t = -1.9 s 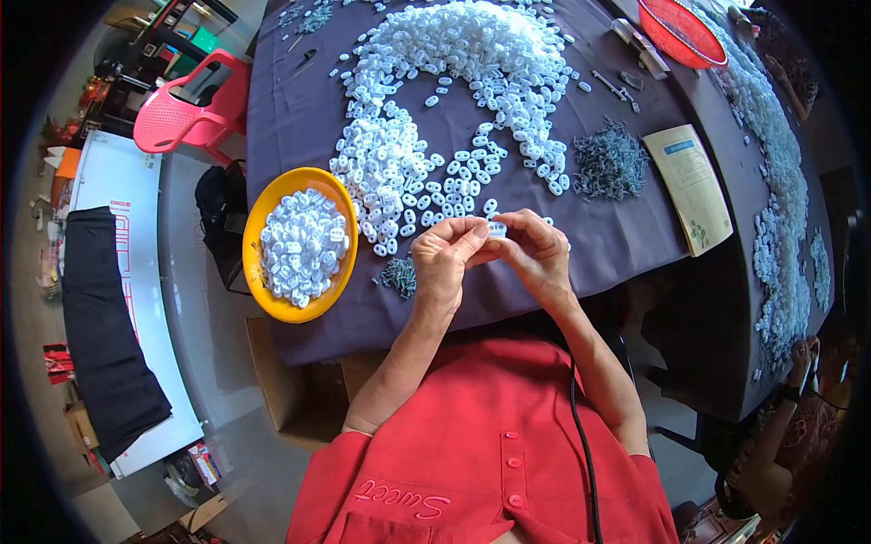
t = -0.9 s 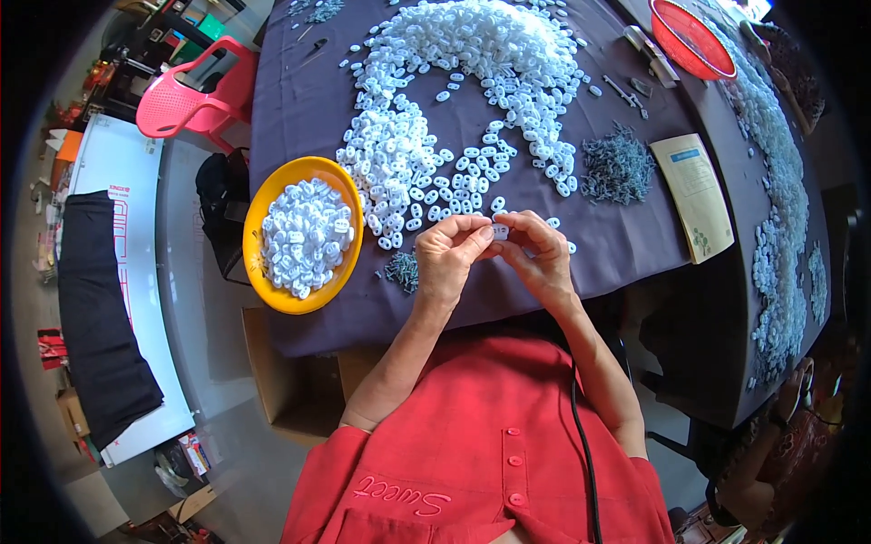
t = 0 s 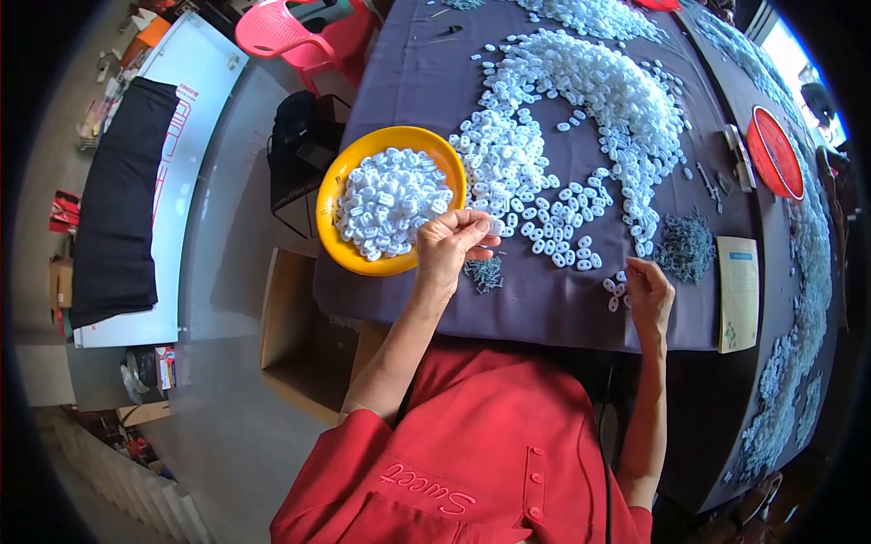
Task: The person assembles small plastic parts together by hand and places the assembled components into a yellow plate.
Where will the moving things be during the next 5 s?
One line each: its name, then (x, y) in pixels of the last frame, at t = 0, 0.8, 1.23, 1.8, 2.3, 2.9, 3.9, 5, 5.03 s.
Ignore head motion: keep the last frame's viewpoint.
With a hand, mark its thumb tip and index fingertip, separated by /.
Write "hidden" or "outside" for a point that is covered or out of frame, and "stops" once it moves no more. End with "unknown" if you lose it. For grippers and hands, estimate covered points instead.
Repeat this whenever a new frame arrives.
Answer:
small gray pin: hidden hidden hidden hidden hidden (655, 286) (614, 286) hidden hidden
left hand: (484, 220)/(488, 217) (374, 193)/(374, 188) (509, 264)/(510, 258) (549, 318)/(549, 314) (552, 313)/(551, 309) (616, 221)/(617, 219) (611, 280)/(612, 275) (607, 291)/(609, 281) (606, 292)/(608, 283)
right hand: (630, 271)/(629, 264) (640, 300)/(641, 293) (655, 286)/(657, 281) (663, 272)/(664, 271) (664, 287)/(665, 280) (658, 291)/(660, 288) (621, 289)/(622, 285) (612, 302)/(619, 297) (611, 302)/(618, 297)

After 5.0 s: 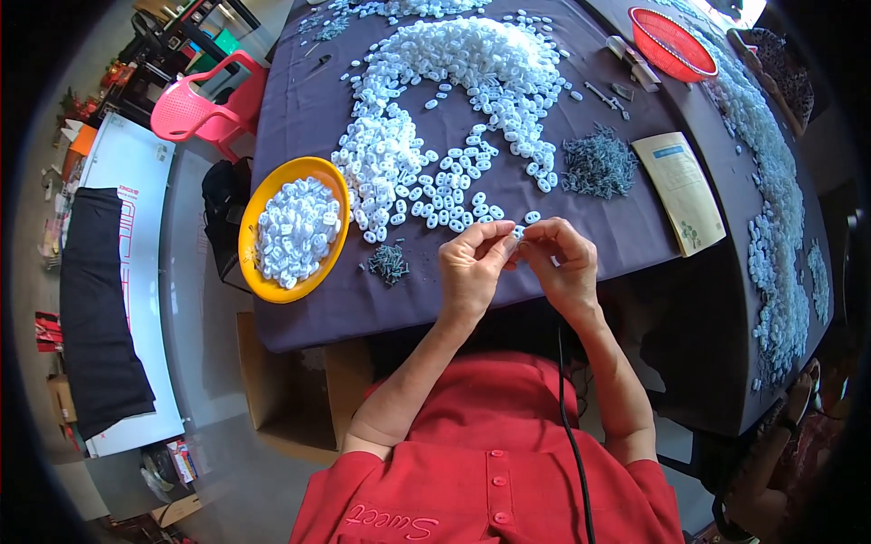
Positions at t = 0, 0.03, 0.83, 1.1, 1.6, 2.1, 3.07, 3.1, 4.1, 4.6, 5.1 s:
white oval plastic base piece: (517, 233) (517, 233) (507, 251) (515, 253) (522, 233) (521, 234) (509, 239) (509, 239) (511, 244) stops
white oval two-hole plastic cap: hidden hidden (549, 240) (548, 237) (535, 233) (533, 235) (516, 234) (517, 234) (514, 243) stops
right hand: (525, 245)/(528, 237) (525, 246)/(528, 237) (557, 245)/(558, 234) (555, 240)/(555, 231) (545, 238)/(538, 225) (540, 241)/(535, 227) (525, 241)/(517, 231) (524, 241)/(517, 230) (511, 254)/(513, 227) (507, 261)/(508, 234) (508, 259)/(508, 234)

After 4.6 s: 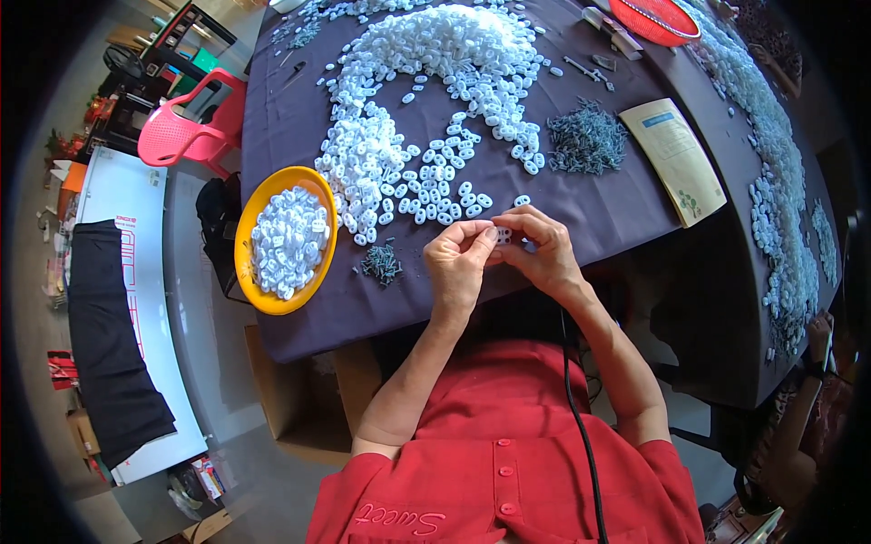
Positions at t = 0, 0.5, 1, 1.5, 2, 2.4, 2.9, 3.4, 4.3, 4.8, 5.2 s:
white oval plastic base piece: (501, 237) (500, 237) (500, 236) (499, 240) (498, 241) (499, 236) (344, 222) hidden hidden hidden hidden
white oval two-hole plastic cap: (504, 235) (503, 235) (503, 236) (500, 240) (500, 240) (500, 236) (344, 222) hidden hidden hidden hidden
left hand: (490, 226)/(493, 224) (490, 230)/(492, 226) (490, 230)/(493, 228) (489, 231)/(491, 231) (491, 233)/(493, 233) (488, 230)/(492, 229) (331, 219)/(334, 215) (287, 237)/(287, 233) (504, 200)/(504, 196) (524, 157)/(521, 153) (515, 174)/(513, 172)
right hand: (499, 250)/(498, 222) (500, 248)/(497, 222) (501, 247)/(497, 224) (499, 248)/(497, 229) (501, 248)/(497, 233) (497, 246)/(497, 225) (564, 184)/(560, 178) (568, 175)/(567, 174) (580, 193)/(575, 186) stops

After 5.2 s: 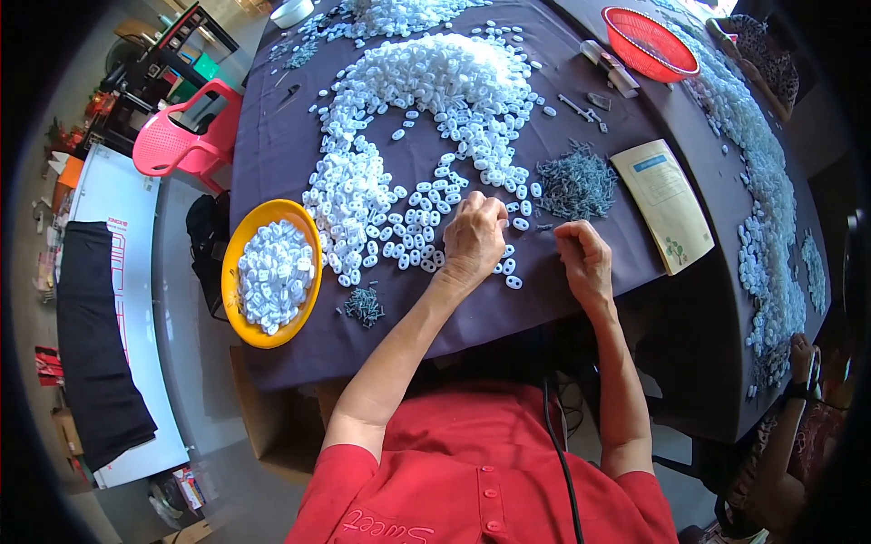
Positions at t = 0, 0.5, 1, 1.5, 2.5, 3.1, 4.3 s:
white oval plastic base piece: hidden (504, 251) (505, 278) (496, 283) hidden (492, 290) (484, 287)
small gray pin: (546, 227) (509, 255) hidden hidden hidden hidden hidden
left hand: (500, 220)/(498, 217) (502, 263)/(507, 260) (502, 281)/(503, 275) (490, 280)/(495, 280) (495, 290)/(497, 288) (486, 284)/(488, 281) (475, 285)/(479, 279)
right hand: (562, 240)/(559, 235) (515, 265)/(513, 260) (516, 272)/(517, 268) (511, 282)/(510, 277) (508, 292)/(511, 288) (519, 278)/(514, 270) (504, 288)/(499, 264)

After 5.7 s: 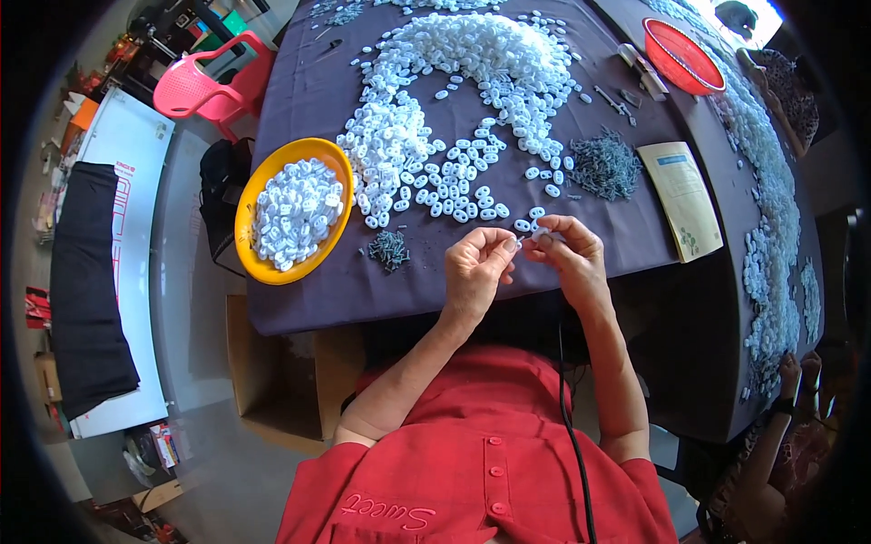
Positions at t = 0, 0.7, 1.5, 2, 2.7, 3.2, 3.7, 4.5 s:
white oval two-hole plastic cap: (540, 233) (532, 238) (525, 237) (521, 239) (521, 239) (520, 245) stops
right hand: (542, 237)/(538, 223) (537, 238)/(533, 227) (531, 241)/(525, 230) (528, 243)/(523, 232) (522, 253)/(524, 230) (517, 256)/(520, 233) (516, 258)/(519, 235) (517, 254)/(516, 240)

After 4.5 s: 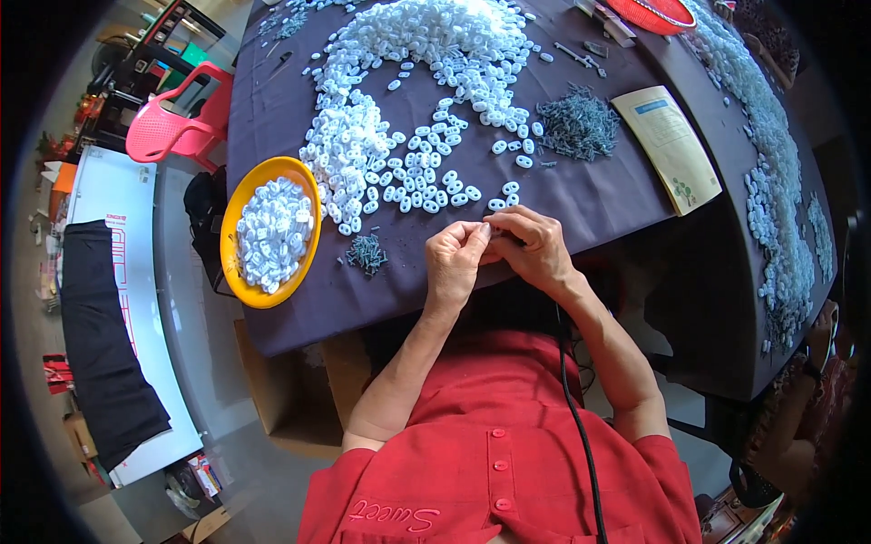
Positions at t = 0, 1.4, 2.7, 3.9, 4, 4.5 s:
white oval plastic base piece: (491, 231) (310, 234) hidden hidden hidden hidden
white oval two-hole plastic cap: (494, 231) (310, 234) hidden hidden hidden hidden
left hand: (484, 223)/(493, 231) (304, 232)/(316, 233) (541, 186)/(540, 190) (533, 173)/(536, 186) stops
right hand: (496, 236)/(492, 221) (554, 163)/(551, 158) (548, 198)/(546, 195) (547, 183)/(545, 182) (547, 185)/(546, 184) (552, 178)/(553, 176)

